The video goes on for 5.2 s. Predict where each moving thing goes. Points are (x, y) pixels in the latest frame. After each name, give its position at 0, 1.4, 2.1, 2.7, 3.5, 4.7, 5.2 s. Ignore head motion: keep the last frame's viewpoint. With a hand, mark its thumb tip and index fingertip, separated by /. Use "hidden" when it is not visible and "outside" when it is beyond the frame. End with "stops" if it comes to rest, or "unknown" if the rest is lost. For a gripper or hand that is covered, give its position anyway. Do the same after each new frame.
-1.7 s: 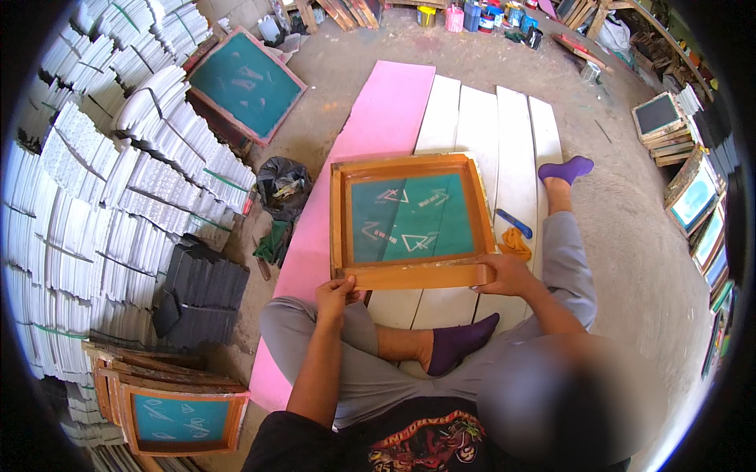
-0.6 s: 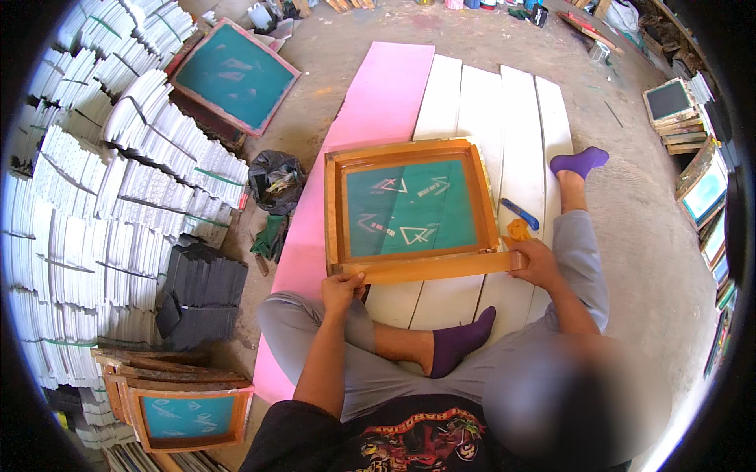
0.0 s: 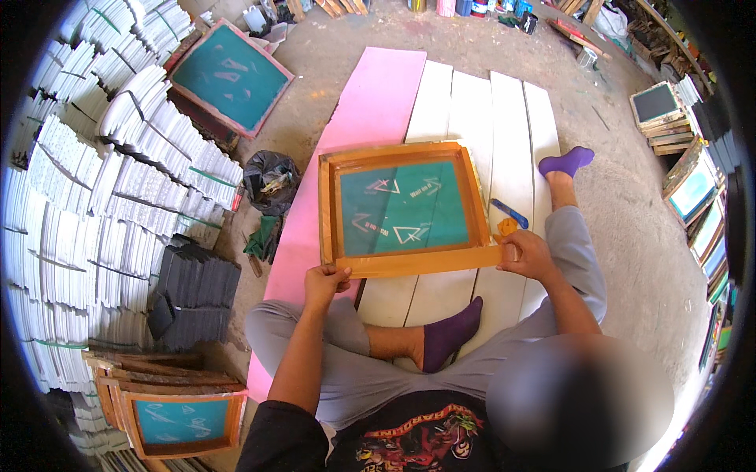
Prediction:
right hand: (500, 269)/(509, 243) (503, 250)/(506, 244) (509, 244)/(514, 247) (496, 251)/(513, 249) (494, 248)/(510, 246) (497, 242)/(502, 229) (501, 218)/(510, 205)

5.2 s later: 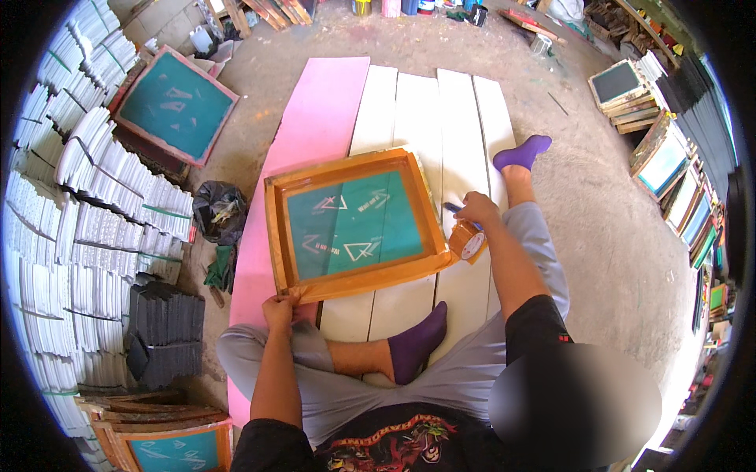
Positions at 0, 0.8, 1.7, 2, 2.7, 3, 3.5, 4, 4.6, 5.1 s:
roll of brown tape: (467, 241) (467, 241) (467, 241) (467, 241) (467, 241) (467, 241) (467, 241) (467, 241) (462, 250) (484, 194)
blue utility knife: (456, 210) (464, 212) (448, 264) (448, 263) (447, 262) (446, 262) (446, 266) (450, 282) (466, 242) (486, 195)
strip of brown tape: (371, 277) (369, 278) (367, 273) (366, 274) (367, 274) (368, 275) (368, 273) (371, 271) (365, 274) (344, 252)
left hand: (296, 292)/(292, 299) (296, 292)/(292, 299) (296, 289)/(292, 295) (297, 289)/(293, 296) (297, 288)/(294, 295) (298, 289)/(294, 295) (297, 288)/(294, 295) (298, 286)/(295, 293) (288, 281)/(284, 287) (308, 242)/(297, 246)
right hand: (458, 220)/(466, 205) (465, 221)/(472, 214) (451, 279)/(454, 257) (449, 279)/(452, 256) (449, 281)/(452, 257) (451, 283)/(452, 256) (449, 292)/(452, 262) (458, 299)/(458, 276) (465, 257)/(472, 243) (481, 204)/(490, 199)

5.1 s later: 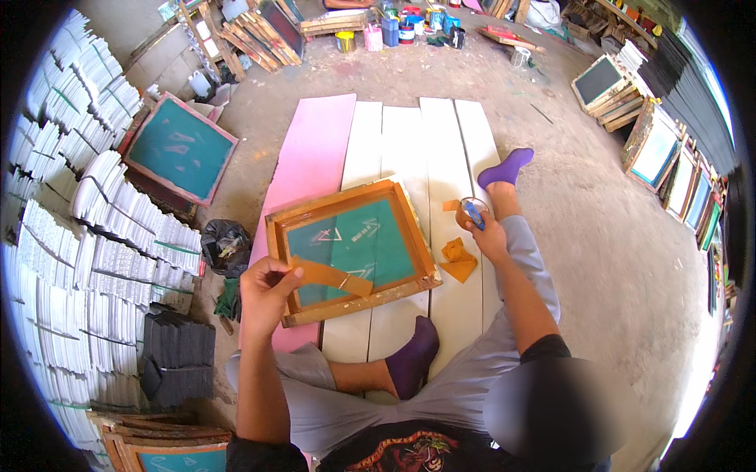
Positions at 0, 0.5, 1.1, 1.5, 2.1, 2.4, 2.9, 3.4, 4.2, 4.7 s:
blue utility knife: (474, 215) (459, 229) stops
strip of brown tape: (332, 277) (336, 253) (308, 266) (323, 277) (344, 277) (347, 278) (352, 285) (356, 288) stops
left hand: (300, 269)/(290, 274) (343, 238)/(331, 238) (235, 252)/(227, 253) (234, 274)/(229, 276) (271, 293)/(267, 292) (275, 296)/(275, 295) (284, 300)/(284, 303) (287, 304)/(277, 300) (291, 309)/(290, 309) (291, 313)/(290, 311)
right hand: (469, 224)/(478, 218) (407, 237)/(412, 218) (375, 283)/(378, 280) (423, 275)/(425, 273) (434, 252)/(436, 248) (431, 251)/(431, 247) (431, 262)/(435, 253) (431, 267)/(431, 262) (432, 267)/(432, 264) (430, 273)/(429, 270)

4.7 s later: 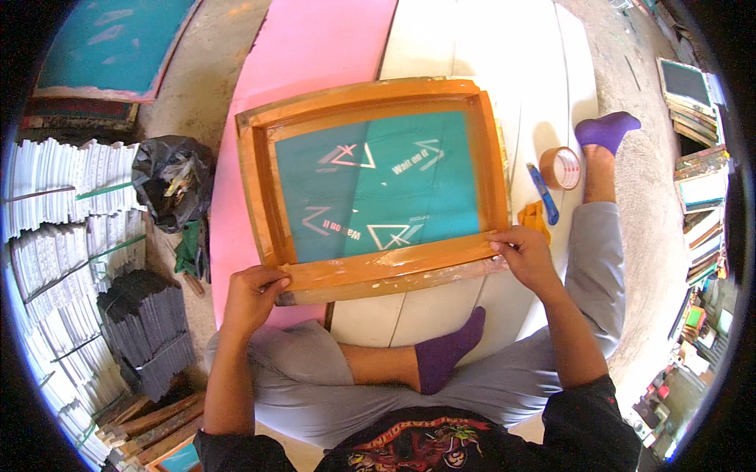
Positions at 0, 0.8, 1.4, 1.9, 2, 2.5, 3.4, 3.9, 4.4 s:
strip of brown tape: (390, 262) (393, 271) (393, 276) (393, 273) (392, 273) (391, 274) (393, 273) (403, 266) (406, 262)
left hand: (285, 282)/(283, 276) (289, 289)/(289, 282) (290, 292)/(292, 286) (292, 287)/(292, 283) (292, 286)/(291, 283) (291, 289)/(285, 285) (301, 294)/(304, 275) (387, 284)/(387, 266) (388, 280)/(394, 254)
right hand: (495, 248)/(493, 239) (495, 254)/(494, 249) (496, 258)/(496, 257) (498, 255)/(496, 255) (498, 254)/(497, 254) (495, 255)/(495, 252) (487, 269)/(486, 250) (440, 277)/(437, 257) (463, 260)/(463, 250)

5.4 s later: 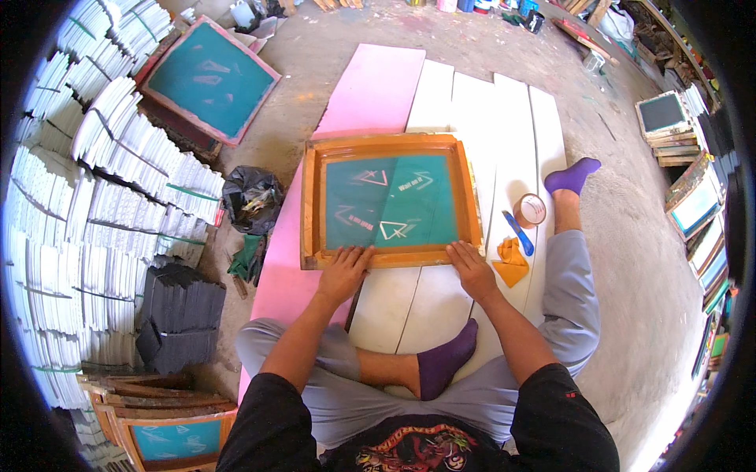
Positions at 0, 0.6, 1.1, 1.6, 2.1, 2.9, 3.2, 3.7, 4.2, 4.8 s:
strip of brown tape: (402, 256) (402, 256) (402, 256) (402, 256) (402, 256) (402, 256) (402, 256) (402, 256) (396, 258) (422, 253)
left hand: (367, 273)/(370, 250) (321, 271)/(322, 258) (313, 275)/(314, 261) (386, 290)/(388, 257) (385, 289)/(379, 254) (354, 293)/(341, 254) (340, 297)/(334, 258) (319, 291)/(307, 261) (324, 243)/(303, 235) (334, 286)/(340, 261)
right hand: (459, 264)/(450, 246) (461, 264)/(450, 245) (462, 272)/(457, 250) (413, 285)/(417, 253) (447, 282)/(459, 249) (355, 282)/(369, 249) (371, 288)/(371, 257) (402, 292)/(402, 262) (430, 261)/(426, 248) (431, 252)/(425, 244)

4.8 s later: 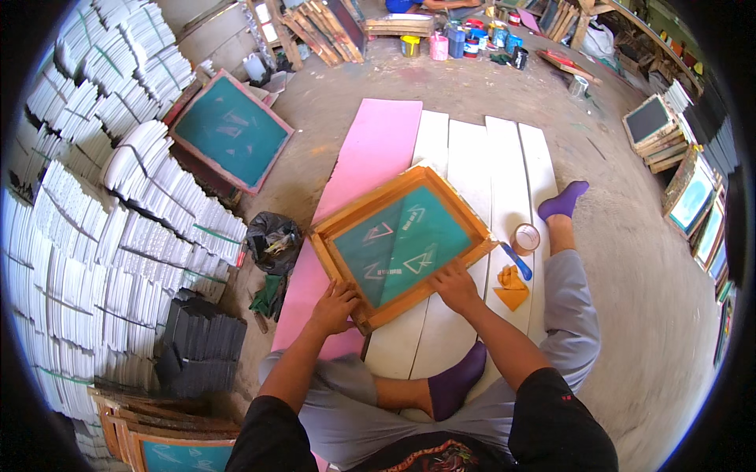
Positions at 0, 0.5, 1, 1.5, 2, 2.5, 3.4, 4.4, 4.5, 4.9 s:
roll of brown tape: (524, 238) (525, 237) (506, 243) (464, 307) (445, 316) (442, 317) (470, 338) stops
strip of brown tape: (430, 287) (466, 272) (462, 248) (469, 253) stops
left hand: (351, 322)/(356, 298) (425, 345)/(420, 326) (442, 326)/(431, 301) (470, 342)/(446, 273) (456, 332)/(419, 282) (456, 332)/(416, 283) (455, 330)/(450, 321) (453, 335)/(452, 335) (450, 334)/(448, 337) (441, 336)/(438, 339)
right hand: (438, 286)/(432, 280) (497, 252)/(501, 242) (514, 266)/(517, 255) (478, 322)/(479, 311) (464, 331)/(472, 306) (462, 327)/(467, 316) (456, 326)/(463, 310) (464, 358)/(472, 330) stops

